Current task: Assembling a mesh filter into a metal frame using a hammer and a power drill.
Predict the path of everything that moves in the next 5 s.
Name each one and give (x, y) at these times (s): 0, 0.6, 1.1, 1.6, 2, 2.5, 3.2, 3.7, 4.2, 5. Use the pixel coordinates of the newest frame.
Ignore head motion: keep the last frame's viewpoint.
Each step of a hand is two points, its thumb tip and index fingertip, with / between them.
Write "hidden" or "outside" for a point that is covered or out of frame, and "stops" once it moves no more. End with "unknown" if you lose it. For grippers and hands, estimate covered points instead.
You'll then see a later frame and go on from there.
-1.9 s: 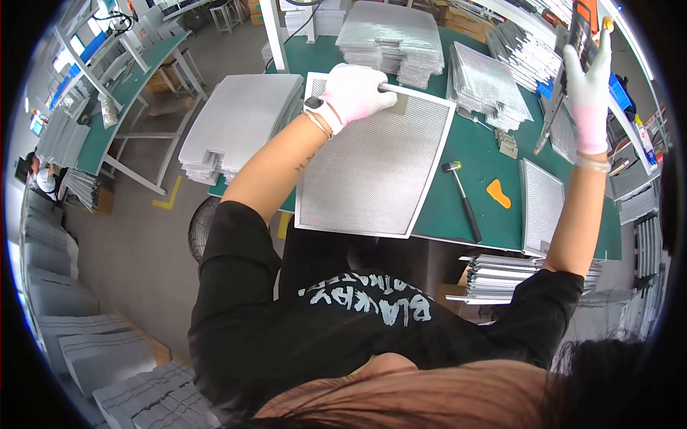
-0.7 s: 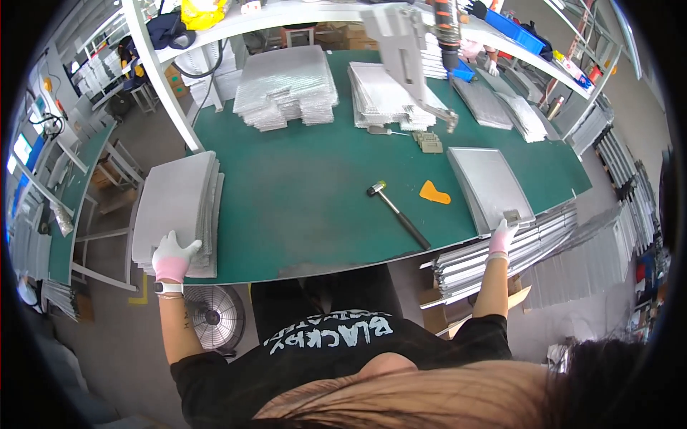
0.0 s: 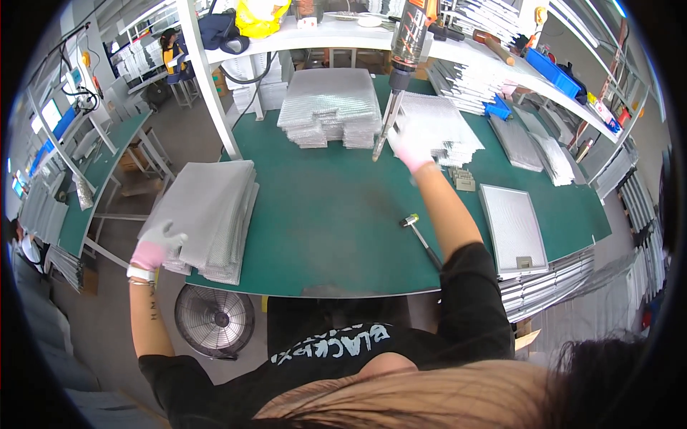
notched mesh sheet: (195, 209) (307, 227) (344, 221) (342, 229) (341, 229) hidden hidden hidden hidden hidden
notched mesh sheet: (330, 95) (333, 86) (334, 86) (335, 90) (333, 178) (343, 229) (343, 229) (369, 224) (331, 216) hidden
notched mesh sheet: (440, 123) (440, 123) (440, 123) (440, 123) (440, 123) (440, 123) (440, 123) (482, 125) (365, 139) (340, 214)
left hand: (183, 244)/(167, 224) (322, 303)/(303, 279) (376, 273)/(378, 253) (321, 264)/(315, 239) (253, 231)/(275, 216) (308, 264)/(292, 244) (306, 265)/(290, 246) (331, 250)/(328, 229) (355, 230)/(356, 211) (318, 259)/(301, 234)
right hand: (386, 125)/(393, 123) (370, 77)/(380, 67) (381, 96)/(387, 75) (387, 94)/(390, 78) (398, 226)/(392, 211) (384, 258)/(387, 246) (381, 261)/(384, 249) (479, 145)/(492, 139) (374, 233)/(417, 197) (378, 258)/(398, 231)

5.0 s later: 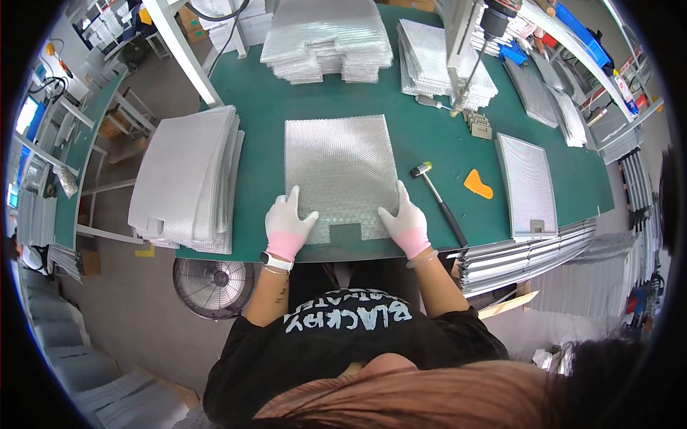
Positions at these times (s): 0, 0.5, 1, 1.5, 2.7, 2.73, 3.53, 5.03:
notched mesh sheet: (341, 177) (343, 175) (350, 195) (343, 200) (342, 208) (343, 207) (335, 207) (362, 194)
grey-green latch piece: hidden hidden (472, 120) (361, 282) (352, 275) (352, 276) (350, 268) (360, 224)
left hand: (315, 213)/(294, 186) (312, 216)/(292, 186) (322, 244)/(311, 214) (327, 258)/(338, 259) (346, 268)/(348, 274) (345, 268)/(347, 275) (347, 290)/(350, 283) (372, 242)/(384, 221)
right hand: (382, 210)/(405, 179) (403, 186)/(406, 178) (472, 137)/(477, 126) (359, 288)/(359, 277) (367, 260)/(361, 264) (371, 258)/(364, 262) (365, 265)/(358, 263) (474, 305)/(478, 310)

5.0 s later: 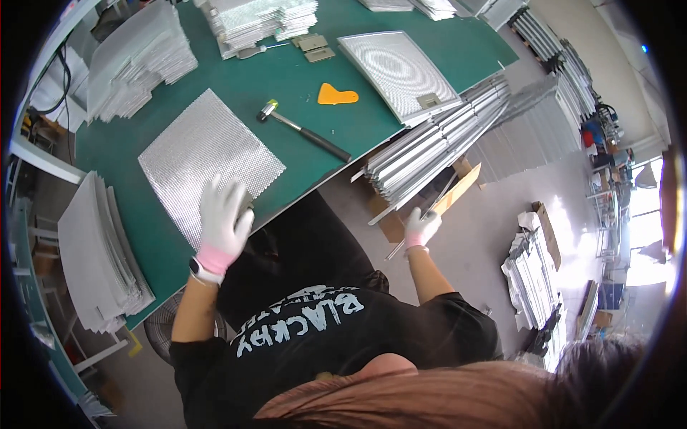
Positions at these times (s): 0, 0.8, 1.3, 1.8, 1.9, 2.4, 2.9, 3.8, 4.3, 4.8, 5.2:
notched mesh sheet: (209, 163) (209, 163) (209, 163) (209, 163) (214, 188) (188, 152) (189, 158) (190, 166) (182, 173) (191, 142) (184, 150)
grey-green latch piece: (246, 201) (246, 201) (246, 201) (246, 201) (234, 234) (207, 190) (208, 193) (213, 197) (215, 200) (237, 191) (235, 204)
bendable metal frame strip: (424, 217) (307, 245) (342, 205) (309, 224) (313, 221) (302, 215) (303, 212) (313, 204) (310, 198) (326, 197) (327, 213)
left hand: (252, 214)/(249, 187) (201, 279)/(227, 270) (202, 272)/(228, 275) (273, 241)/(277, 230) (272, 220)/(283, 211) (249, 160)/(258, 156) (247, 158)/(259, 153) (255, 164)/(264, 158) (163, 238)/(167, 220) (191, 231)/(175, 212) (174, 248)/(162, 237)
right hand: (418, 213)/(425, 215) (446, 183)/(438, 188) (338, 63)/(333, 74) (277, 176)/(271, 170) (292, 195)/(286, 171) (281, 186)/(271, 166) (278, 184)/(272, 163) (257, 158)/(253, 147) (254, 161)/(258, 160) (292, 153)/(283, 148) (297, 164)/(284, 153)

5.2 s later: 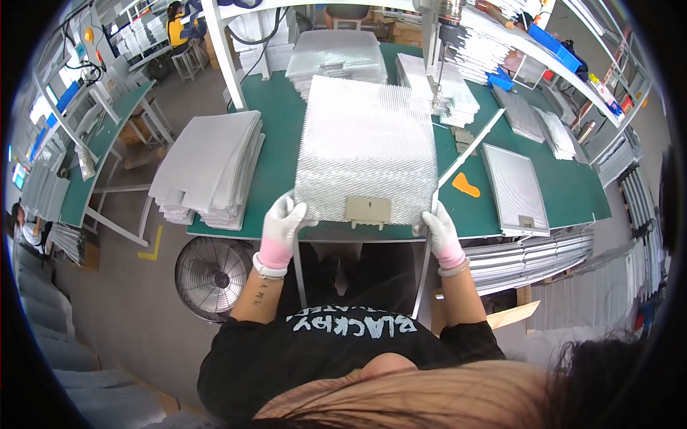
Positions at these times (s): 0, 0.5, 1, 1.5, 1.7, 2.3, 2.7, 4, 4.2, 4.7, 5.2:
notched mesh sheet: (367, 150) (290, 111) (353, 38) (366, 36) (360, 63) (353, 121) (349, 134) (358, 155) (368, 133) (358, 163) (359, 123)
grey-green latch piece: (368, 210) (297, 212) (344, 136) (353, 144) (353, 163) (350, 200) (347, 203) (361, 201) (357, 199) (350, 147) (349, 196)
bendable metal frame strip: (427, 255) (398, 223) (415, 188) (416, 188) (420, 177) (423, 171) (423, 171) (428, 249) (427, 241) (420, 182) (429, 232)
left hand: (303, 206)/(297, 194) (208, 217)/(213, 195) (270, 127)/(269, 123) (283, 142)/(273, 153) (293, 167)/(291, 155) (288, 161)/(287, 146) (273, 163)/(278, 141) (340, 262)/(355, 237) (331, 247)/(344, 231) (283, 246)/(286, 244) (304, 241)/(314, 230)
right hand: (424, 211)/(418, 201) (389, 188)/(385, 164) (423, 129)/(426, 131) (420, 140)/(428, 154) (413, 161)/(412, 151) (416, 153)/(414, 141) (427, 159)/(422, 146) (446, 299)/(445, 289) (447, 285)/(447, 277) (450, 209)/(445, 223) (454, 281)/(455, 269)

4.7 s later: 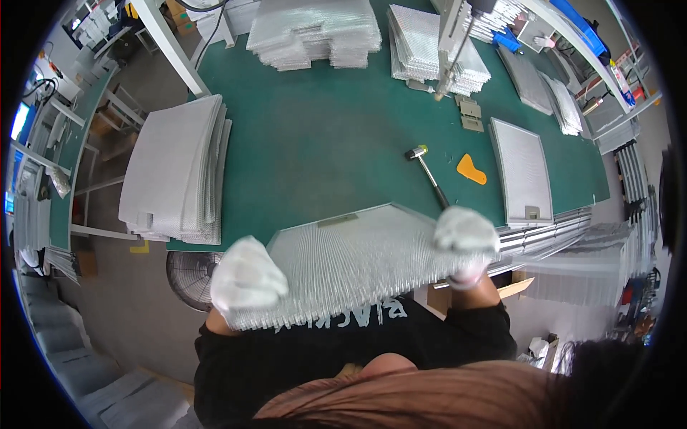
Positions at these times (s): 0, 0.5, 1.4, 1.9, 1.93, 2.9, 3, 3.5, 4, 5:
notched mesh sheet: (352, 263) (360, 289) (357, 265) (331, 164) (329, 163) (347, 285) (342, 286) (343, 291) (328, 213) (346, 295)
bendable metal frame strip: (432, 219) (433, 245) (434, 225) (428, 154) (429, 150) (427, 252) (422, 254) (428, 261) (473, 207) (426, 261)
left hand: (267, 311)/(270, 300) (291, 249)/(300, 236) (275, 255)/(305, 237) (244, 172)/(231, 157) (244, 171)/(231, 156) (241, 323)/(268, 318) (269, 304)/(290, 296) (278, 254)/(289, 242) (237, 218)/(241, 227) (348, 250)/(364, 222)
right hand: (467, 261)/(454, 255) (456, 309)/(459, 293) (451, 264)/(444, 247) (359, 201)/(407, 165) (359, 200)/(407, 164) (447, 308)/(445, 295) (442, 315)/(442, 301) (446, 313)/(446, 299) (455, 201)/(444, 193) (436, 318)/(440, 305)

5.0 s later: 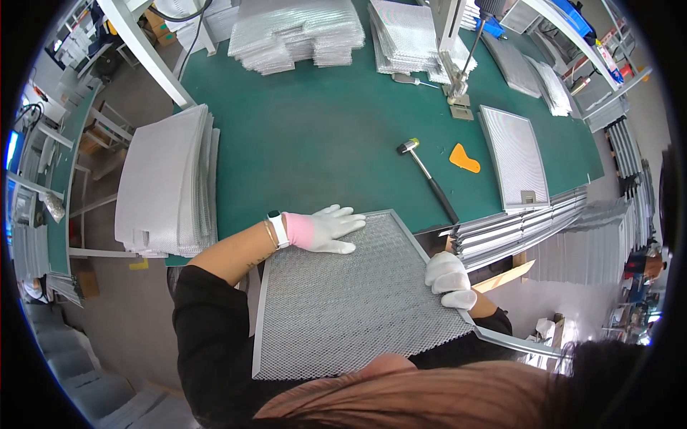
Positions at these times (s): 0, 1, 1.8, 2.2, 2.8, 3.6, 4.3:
notched mesh sheet: (349, 295) (348, 295) (348, 276) (342, 192) (346, 201) (350, 292) (328, 226)
bendable metal frame strip: (425, 255) (425, 254) (434, 238) (446, 173) (456, 185) (429, 257) (474, 198)
left hand: (347, 250)/(360, 221) (355, 215)/(365, 211) (201, 309)/(255, 264) (235, 187)/(232, 173) (255, 210)/(253, 198) (289, 248)/(297, 230) (254, 257)/(251, 243)
right hand: (440, 312)/(443, 299) (444, 306)/(443, 293) (432, 271)/(439, 260) (441, 162)/(439, 138) (442, 168)/(442, 162) (445, 313)/(444, 301) (443, 199)/(439, 188)

